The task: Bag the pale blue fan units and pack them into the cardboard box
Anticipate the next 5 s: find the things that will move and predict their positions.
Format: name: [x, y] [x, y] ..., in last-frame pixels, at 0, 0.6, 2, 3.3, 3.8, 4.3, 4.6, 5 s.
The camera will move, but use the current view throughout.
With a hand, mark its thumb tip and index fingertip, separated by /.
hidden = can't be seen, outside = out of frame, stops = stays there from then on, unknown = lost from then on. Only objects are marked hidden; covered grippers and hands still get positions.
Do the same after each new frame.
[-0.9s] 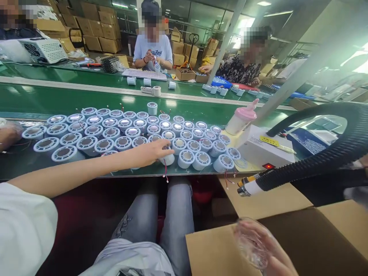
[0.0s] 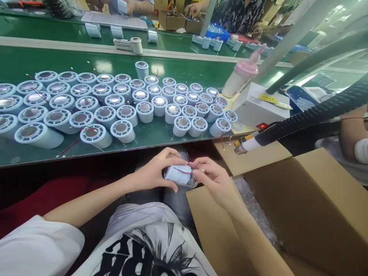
pale blue fan unit: [179, 174] [179, 178] [180, 178] hidden [141, 60] stops
pale blue fan unit: [145, 111] [145, 111] [145, 111] [145, 111] [144, 115] [159, 134] [173, 177] [177, 169]
clear plastic cover: hidden hidden hidden hidden hidden [244, 188] [195, 163] [185, 170]
right hand: [194, 169]/[198, 182] [188, 193]/[189, 173] [190, 190]/[190, 174] [243, 191]/[245, 194] unknown

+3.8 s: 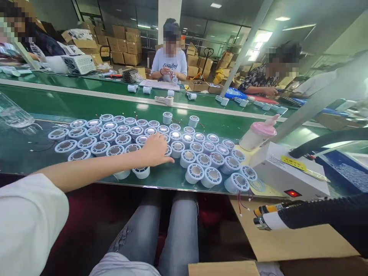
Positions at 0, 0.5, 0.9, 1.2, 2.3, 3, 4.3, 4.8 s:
pale blue fan unit: [165, 152] [175, 173] [180, 231] [186, 222] [189, 238] [189, 237] hidden [181, 123]
clear plastic cover: hidden outside [207, 223] [194, 229] [194, 241] [194, 240] hidden hidden
left hand: [176, 159]/[162, 151] [177, 186]/[173, 172] [190, 227]/[192, 227] [186, 249]/[199, 213] [175, 266]/[202, 221] [182, 257]/[198, 221] unknown

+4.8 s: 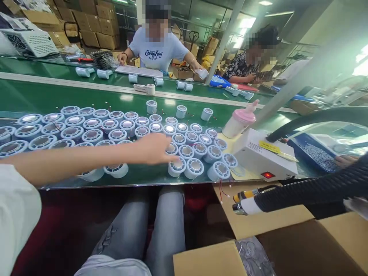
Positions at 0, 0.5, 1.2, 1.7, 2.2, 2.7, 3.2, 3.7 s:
pale blue fan unit: [177, 166] [163, 191] [167, 230] [170, 232] [166, 249] [164, 258] [163, 255] [159, 268]
clear plastic cover: hidden [247, 275] [177, 236] [176, 231] [174, 246] [176, 252] [175, 248] [173, 255]
left hand: [182, 157]/[168, 146] [164, 180]/[169, 185] [168, 258]/[180, 215] [168, 241]/[180, 209] [159, 274]/[185, 222] outside/[183, 230] [162, 270]/[180, 223] outside/[182, 222]

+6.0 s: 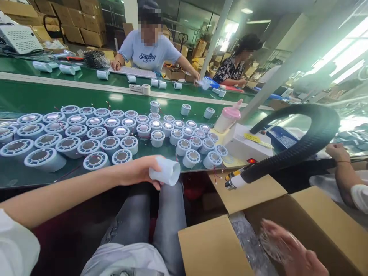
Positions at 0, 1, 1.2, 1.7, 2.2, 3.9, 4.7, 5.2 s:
pale blue fan unit: [165, 170] [176, 207] [175, 209] [176, 215] [176, 217] hidden [161, 112] [161, 112]
pale blue fan unit: [157, 138] [157, 138] [157, 138] [157, 138] [157, 138] [157, 138] [159, 148] [168, 183]
clear plastic cover: [276, 245] [181, 208] [180, 211] [183, 217] [183, 220] hidden hidden hidden
left hand: [167, 168]/[171, 168] [175, 224]/[185, 194] [174, 226]/[183, 194] [170, 237]/[187, 198] [167, 239]/[188, 201] unknown
right hand: [282, 239]/[257, 227] [186, 215]/[186, 211] [183, 227]/[183, 210] [189, 224]/[188, 207] [194, 208]/[190, 212] unknown

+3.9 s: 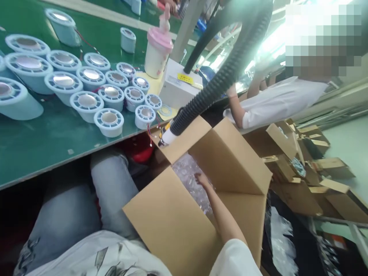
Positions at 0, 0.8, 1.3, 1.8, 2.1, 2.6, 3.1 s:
pale blue fan unit: [16, 98] [25, 130] [50, 195] [70, 217] [78, 226] [67, 238] [51, 259]
clear plastic cover: hidden hidden [111, 206] [89, 211] [91, 221] [87, 225] [85, 234]

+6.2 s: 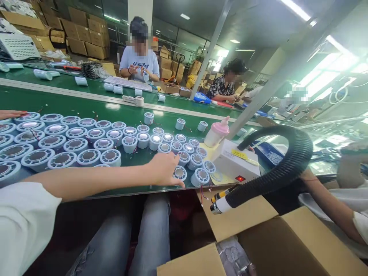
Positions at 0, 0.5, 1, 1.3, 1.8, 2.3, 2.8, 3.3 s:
pale blue fan unit: [179, 176] [175, 191] [151, 242] [158, 234] [160, 239] [159, 252] [162, 253] [161, 256]
clear plastic cover: hidden outside [173, 237] [165, 241] [163, 244] [162, 255] [165, 256] [165, 259]
left hand: [184, 186]/[175, 164] [175, 200]/[174, 184] [162, 240]/[162, 240] [155, 267]/[170, 223] [155, 258]/[170, 222] outside/[171, 230] outside/[171, 232] outside/[172, 235]

